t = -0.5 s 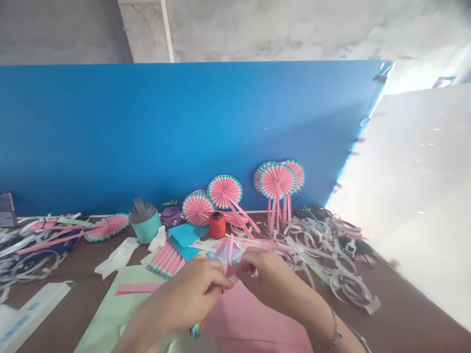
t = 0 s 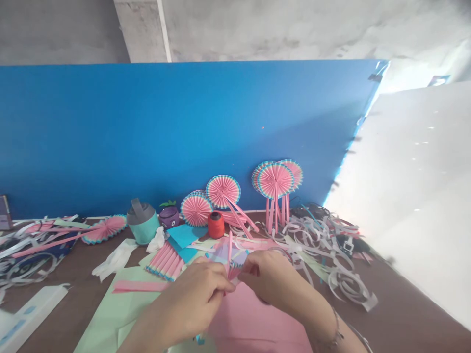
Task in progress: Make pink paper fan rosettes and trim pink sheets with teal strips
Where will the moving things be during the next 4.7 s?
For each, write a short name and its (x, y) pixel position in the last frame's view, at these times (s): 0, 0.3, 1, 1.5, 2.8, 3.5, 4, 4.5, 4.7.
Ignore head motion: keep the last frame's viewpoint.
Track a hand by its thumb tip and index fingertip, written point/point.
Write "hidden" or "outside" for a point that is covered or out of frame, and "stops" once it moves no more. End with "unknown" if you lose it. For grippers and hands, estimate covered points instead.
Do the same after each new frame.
pink pleated paper fan with teal edge and pink handles: (228, 280) (231, 278) (231, 280) (225, 271) (231, 267) stops
left hand: (215, 288)/(239, 305) (214, 288)/(237, 305) (215, 285)/(237, 300) (216, 272)/(231, 281) (224, 266)/(228, 265) stops
right hand: (248, 274)/(249, 286) (250, 269)/(262, 282) (240, 278)/(237, 278) (262, 247)/(252, 237) (231, 258)/(236, 271) (233, 256)/(237, 272) stops

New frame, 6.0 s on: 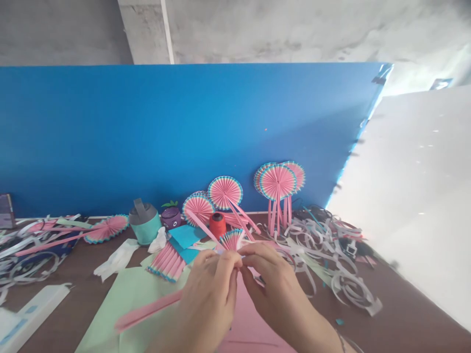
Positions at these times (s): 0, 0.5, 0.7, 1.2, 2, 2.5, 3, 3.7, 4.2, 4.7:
pink pleated paper fan with teal edge and pink handles: (233, 247) (234, 244) (235, 245) (234, 245) (237, 248) (242, 253) (244, 255) (242, 249) stops
left hand: (227, 268)/(243, 269) (230, 265)/(241, 262) (228, 262)/(241, 261) (231, 265)/(244, 262) (229, 263)/(235, 261) (235, 262)/(231, 262) (236, 263)/(230, 261) (232, 262)/(233, 259) (231, 267)/(237, 266) (231, 267)/(238, 265)
right hand: (247, 265)/(235, 270) (248, 262)/(239, 266) (249, 262)/(240, 266) (249, 259)/(241, 266) (249, 255)/(242, 262) (242, 248)/(255, 258) (238, 259)/(245, 258) (247, 254)/(243, 266) (244, 255)/(243, 268) (242, 255)/(242, 267)

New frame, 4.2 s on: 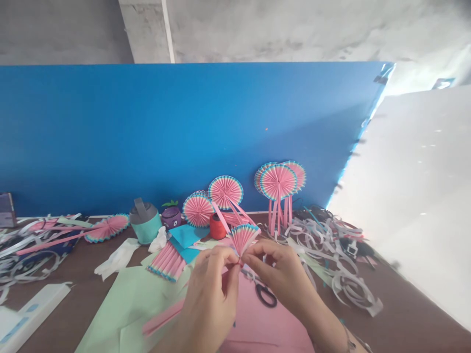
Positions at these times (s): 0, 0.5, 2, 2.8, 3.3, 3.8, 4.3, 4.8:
pink pleated paper fan with teal edge and pink handles: (241, 249) (239, 248) (234, 245) (237, 243) (237, 242) (239, 243) (230, 263) (227, 261)
left hand: (231, 266)/(237, 265) (231, 266)/(239, 265) (231, 264)/(241, 266) (229, 260)/(238, 260) (230, 261)/(240, 260) (228, 264)/(244, 265) (225, 264)/(227, 258) (216, 264)/(229, 267)
right hand: (245, 255)/(244, 267) (242, 255)/(242, 267) (242, 254)/(240, 269) (245, 255)/(240, 267) (246, 256)/(240, 265) (248, 258)/(246, 270) (279, 233)/(282, 240) (251, 241)/(244, 238)

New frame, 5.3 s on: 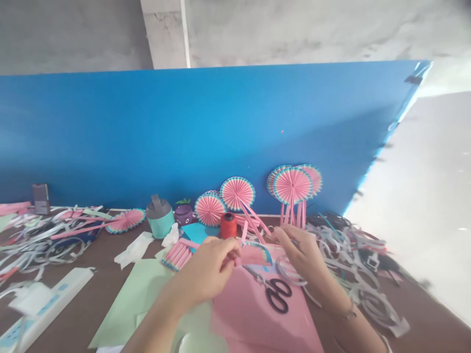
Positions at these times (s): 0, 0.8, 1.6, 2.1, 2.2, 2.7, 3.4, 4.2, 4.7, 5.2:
pink pleated paper fan with teal edge and pink handles: (243, 257) (242, 259) (242, 251) (236, 245) (234, 245) (237, 245) (242, 245) (237, 240) (237, 244) (237, 247)
left hand: (225, 262)/(242, 264) (241, 252)/(247, 258) (250, 250)/(246, 231) (241, 235)/(232, 218) (239, 233)/(228, 216) (238, 231)/(232, 218) (238, 245)/(244, 224) (238, 242)/(239, 222) (235, 235)/(227, 211) (236, 238)/(231, 213)
right hand: (275, 230)/(270, 240) (267, 242)/(260, 245) (271, 244)/(271, 241) (267, 256)/(261, 243) (261, 265)/(253, 257) (262, 260)/(252, 257) (281, 242)/(269, 243) (262, 255)/(253, 246) (256, 251)/(252, 256) (258, 254)/(252, 260)

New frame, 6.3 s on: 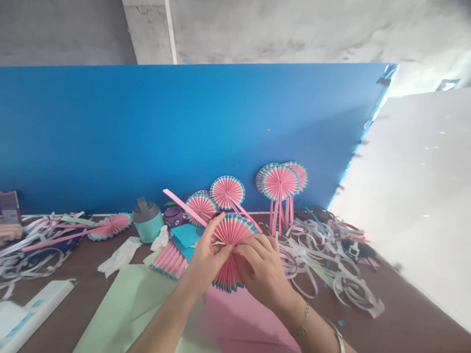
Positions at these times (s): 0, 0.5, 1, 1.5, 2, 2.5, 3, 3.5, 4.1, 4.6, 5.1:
pink pleated paper fan with teal edge and pink handles: (233, 249) (233, 251) (232, 253) (232, 254) (232, 255) (223, 246) (218, 242) (220, 242) (222, 241) (226, 246) (227, 249)
left hand: (234, 242)/(225, 214) (235, 241)/(227, 215) (235, 242)/(226, 217) (235, 244)/(226, 219) (237, 247)/(227, 219) (226, 235)/(213, 211) (219, 230)/(205, 207) (221, 231)/(206, 208) (221, 231)/(206, 207) (226, 237)/(214, 210) (229, 238)/(218, 212)
right hand: (239, 251)/(233, 256) (243, 250)/(237, 253) (243, 251)/(236, 254) (242, 252)/(231, 250) (240, 256)/(227, 253) (247, 250)/(240, 243) (253, 245)/(247, 243) (250, 244)/(241, 243) (255, 242)/(246, 246) (249, 248)/(243, 254) (250, 250)/(249, 258)

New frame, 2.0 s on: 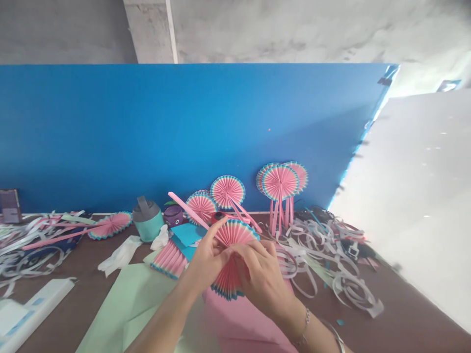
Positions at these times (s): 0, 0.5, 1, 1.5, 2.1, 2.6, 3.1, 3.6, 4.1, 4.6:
pink pleated paper fan with teal edge and pink handles: (233, 254) (223, 246) (218, 241) (220, 241) (222, 241) (226, 246) (228, 249) (224, 246) (228, 251) (223, 246)
left hand: (237, 246)/(227, 218) (226, 235)/(213, 210) (219, 229)/(206, 207) (221, 230)/(207, 207) (221, 230)/(207, 206) (226, 236)/(214, 209) (230, 238)/(218, 212) (224, 235)/(213, 210) (229, 239)/(219, 213) (224, 235)/(213, 210)
right hand: (240, 256)/(227, 252) (247, 249)/(241, 242) (253, 245)/(247, 242) (250, 244)/(241, 242) (255, 242)/(246, 245) (249, 248)/(243, 254) (250, 249)/(249, 258) (252, 247)/(248, 253) (247, 250)/(243, 255) (253, 246)/(250, 253)

